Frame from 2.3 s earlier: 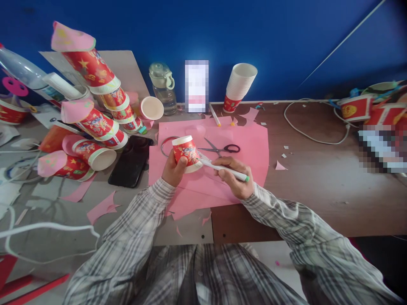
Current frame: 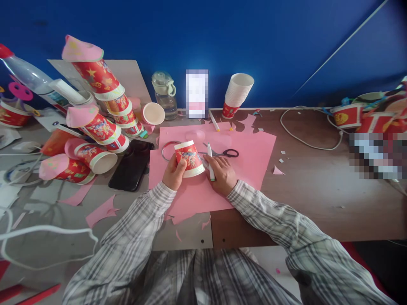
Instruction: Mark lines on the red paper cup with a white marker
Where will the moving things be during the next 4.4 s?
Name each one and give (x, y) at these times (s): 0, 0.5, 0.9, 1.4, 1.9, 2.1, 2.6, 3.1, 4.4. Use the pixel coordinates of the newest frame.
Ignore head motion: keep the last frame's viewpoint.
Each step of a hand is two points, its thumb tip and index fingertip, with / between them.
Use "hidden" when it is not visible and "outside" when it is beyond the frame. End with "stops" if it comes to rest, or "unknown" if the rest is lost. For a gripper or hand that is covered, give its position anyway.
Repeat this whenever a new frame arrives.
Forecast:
red printed paper cup: (189, 158) (189, 159) (189, 159) (191, 161) (188, 160) (185, 158) (189, 162) (192, 162) (195, 165)
white marker with green end: (211, 162) (212, 163) (213, 162) (220, 151) (215, 154) (208, 154) (209, 160) (214, 159) (217, 159)
left hand: (184, 160)/(187, 152) (184, 160)/(188, 152) (185, 160)/(188, 152) (193, 164)/(190, 152) (188, 163)/(188, 152) (180, 158)/(183, 150) (184, 161)/(190, 151) (189, 163)/(192, 153) (193, 166)/(188, 149)
right hand: (207, 171)/(205, 155) (207, 171)/(206, 157) (207, 172)/(207, 156) (211, 168)/(214, 148) (208, 167)/(209, 153) (201, 171)/(203, 150) (205, 174)/(204, 154) (207, 171)/(208, 152) (208, 170)/(209, 153)

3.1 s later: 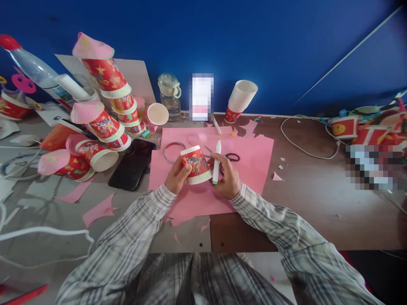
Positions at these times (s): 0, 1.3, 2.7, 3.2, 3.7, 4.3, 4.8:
red printed paper cup: (195, 164) (198, 168) (204, 164) (200, 169) (199, 169) (204, 167) (199, 166)
white marker with green end: (217, 162) (220, 162) (226, 168) (218, 171) (215, 173) (222, 169) (234, 162)
left hand: (192, 165)/(195, 155) (196, 168)/(191, 151) (198, 173)/(198, 151) (199, 174)/(197, 156) (199, 176)/(199, 158) (208, 191)/(187, 149) (207, 180)/(189, 149)
right hand: (209, 174)/(211, 155) (210, 173)/(213, 156) (221, 172)/(216, 165) (213, 179)/(211, 167) (213, 180)/(207, 170) (217, 174)/(213, 164) (225, 173)/(226, 154)

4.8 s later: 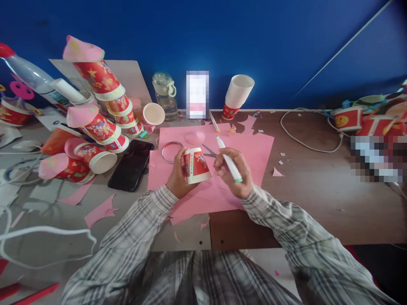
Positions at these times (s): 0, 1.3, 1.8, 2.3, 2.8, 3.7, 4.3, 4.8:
white marker with green end: (229, 160) (224, 168) (225, 167) (225, 166) (227, 168) (228, 165) stops
right hand: (220, 171)/(220, 152) (214, 167)/(214, 171) (215, 165)/(215, 170) (216, 165)/(216, 170) (216, 168)/(216, 172) (218, 164)/(217, 168) (220, 160)/(221, 165) (220, 161)/(220, 165)

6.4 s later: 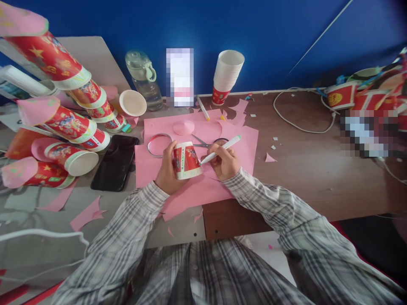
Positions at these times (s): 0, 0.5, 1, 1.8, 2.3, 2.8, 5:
white marker with green end: (221, 150) (219, 152) (217, 162) (207, 174) (219, 161) (222, 155) (222, 152)
right hand: (213, 147)/(214, 154) (212, 148)/(212, 153) (207, 167)/(203, 151) (202, 172)/(192, 173) (219, 158)/(202, 152) (213, 151)/(208, 156) (211, 149)/(206, 154)

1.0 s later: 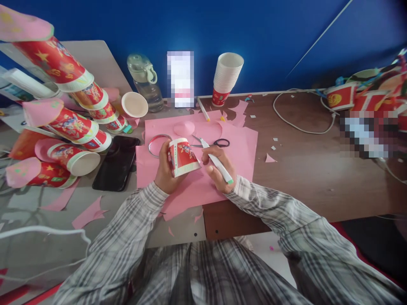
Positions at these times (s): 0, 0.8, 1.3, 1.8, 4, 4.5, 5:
white marker with green end: (217, 163) (207, 175) (219, 161) (222, 156) (222, 152) (221, 154) (218, 154)
right hand: (207, 167)/(203, 151) (202, 172)/(192, 173) (219, 158)/(202, 153) (213, 152)/(208, 156) (211, 150)/(207, 154) (211, 150)/(207, 156) (209, 151)/(204, 154)

